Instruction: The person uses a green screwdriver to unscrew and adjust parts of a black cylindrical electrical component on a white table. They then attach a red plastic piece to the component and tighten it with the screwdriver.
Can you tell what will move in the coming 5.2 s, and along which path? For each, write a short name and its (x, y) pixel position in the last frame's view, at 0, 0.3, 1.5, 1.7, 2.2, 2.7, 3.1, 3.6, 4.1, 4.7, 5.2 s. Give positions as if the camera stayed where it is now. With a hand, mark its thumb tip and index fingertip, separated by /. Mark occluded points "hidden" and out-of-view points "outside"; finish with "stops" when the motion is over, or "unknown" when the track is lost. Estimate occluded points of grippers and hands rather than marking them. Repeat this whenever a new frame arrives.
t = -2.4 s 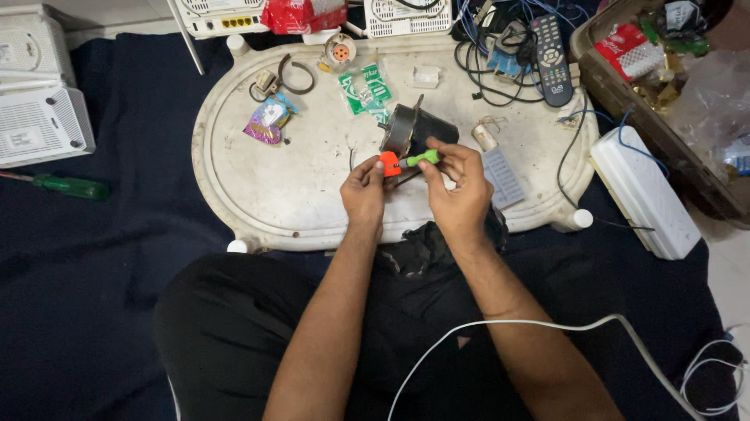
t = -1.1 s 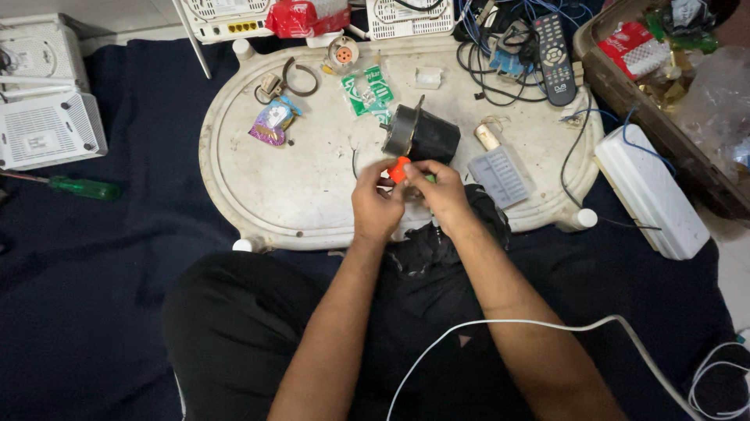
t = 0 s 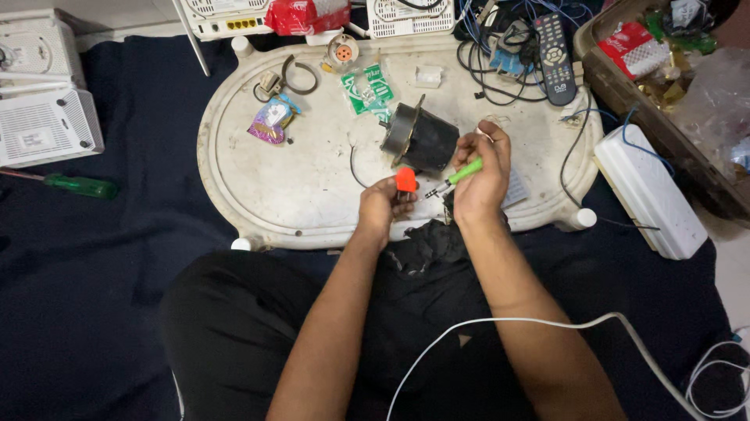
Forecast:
red two-pin plug: (405, 181) (414, 188) (397, 174) (392, 172) (390, 170) (392, 172) (393, 171) (392, 169) (390, 170) stops
small light-green screwdriver: (455, 179) (444, 182) (421, 164) (415, 165) (416, 158) (418, 160) (414, 163) (415, 162) (417, 158) (421, 159) (424, 184)
left hand: (392, 181)/(411, 182) (399, 186)/(416, 189) (385, 172)/(390, 166) (380, 171)/(384, 164) (388, 169)/(386, 164) (388, 178)/(387, 166) (393, 177)/(389, 163) (388, 174)/(388, 163) (387, 174)/(387, 163) stops
right hand: (482, 137)/(482, 125) (470, 137)/(463, 132) (422, 165)/(428, 135) (413, 168)/(415, 147) (424, 159)/(432, 136) (428, 158)/(430, 137) (421, 162)/(431, 140) (426, 161)/(426, 145) (429, 160)/(436, 133) (431, 155)/(433, 137) (415, 183)/(423, 180)

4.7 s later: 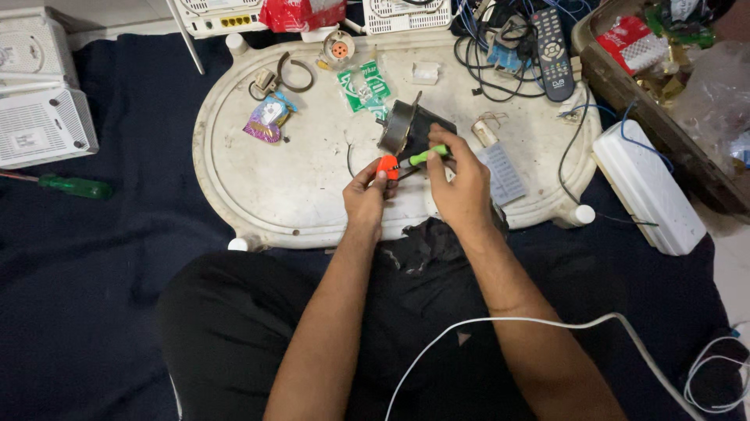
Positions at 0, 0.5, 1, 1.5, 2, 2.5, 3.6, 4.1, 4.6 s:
small light-green screwdriver: (421, 157) (423, 182) (418, 173) (421, 182) (422, 184) (416, 184) (417, 184) (417, 184) (417, 176)
right hand: (431, 153)/(433, 134) (414, 181)/(423, 178) (421, 177)/(418, 165) (417, 187)/(421, 175) (411, 181)/(423, 180) (405, 185)/(417, 183) (409, 185)/(419, 181) (412, 186)/(422, 176) (403, 178)/(409, 176)

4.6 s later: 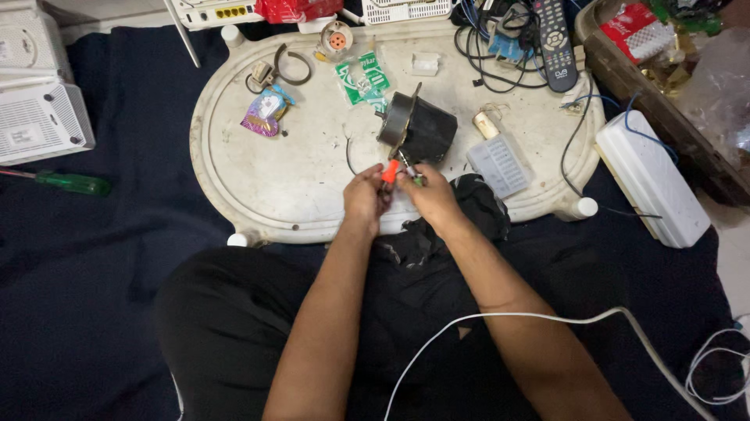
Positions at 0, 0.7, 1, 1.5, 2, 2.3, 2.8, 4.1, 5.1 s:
red two-pin plug: (390, 172) (396, 179) (403, 180) (405, 177) (395, 184) (394, 184) (395, 182) (401, 183) (394, 179)
small light-green screwdriver: (414, 174) (413, 174) (417, 173) (418, 174) (419, 178) (421, 188) (421, 191) (416, 177) (418, 188)
left hand: (379, 176)/(384, 165) (374, 169)/(395, 183) (393, 172)/(402, 179) (399, 181)/(398, 178) (400, 197)/(387, 172) (401, 197)/(390, 172) (407, 196)/(390, 173) (405, 196)/(398, 178) (401, 185)/(388, 165)
right hand: (400, 177)/(406, 174) (405, 182)/(404, 187) (405, 181)/(403, 182) (408, 181)/(407, 183) (418, 181)/(422, 180) (410, 189)/(415, 183) (410, 194)/(415, 185) (403, 186)/(403, 180) (404, 189)/(406, 186)

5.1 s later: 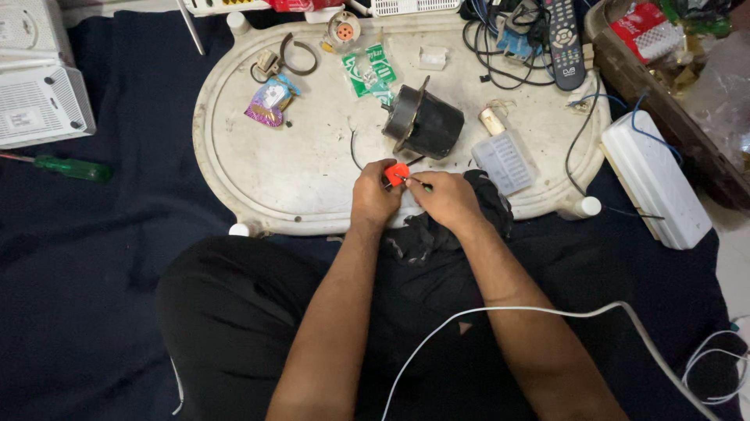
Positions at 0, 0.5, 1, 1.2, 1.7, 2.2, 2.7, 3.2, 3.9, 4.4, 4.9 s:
red two-pin plug: (397, 174) (402, 177) (395, 166) (397, 164) (399, 167) (388, 166) (389, 168) (391, 167) (396, 174) (384, 167) (373, 163)
small light-green screwdriver: (422, 184) (423, 186) (434, 170) (418, 170) (418, 171) (432, 172) (421, 173) (419, 181) (421, 173) (424, 177) (427, 188)
left hand: (404, 180)/(391, 160) (404, 186)/(400, 163) (401, 174)/(390, 163) (391, 165)/(393, 168) (388, 163)/(398, 169) (374, 159)/(386, 166) (376, 160)/(391, 168) (380, 163)/(387, 166) (386, 167)/(393, 169) (373, 161)/(378, 166) (380, 164)/(369, 158)
right hand: (408, 184)/(410, 181) (410, 185)/(412, 181) (419, 174)/(427, 167) (408, 179)/(408, 176) (405, 174)/(414, 166) (425, 172)/(429, 169) (418, 177)/(420, 168) (409, 179)/(410, 170) (418, 178)/(414, 168) (421, 185)/(420, 176) (422, 196)/(422, 186)

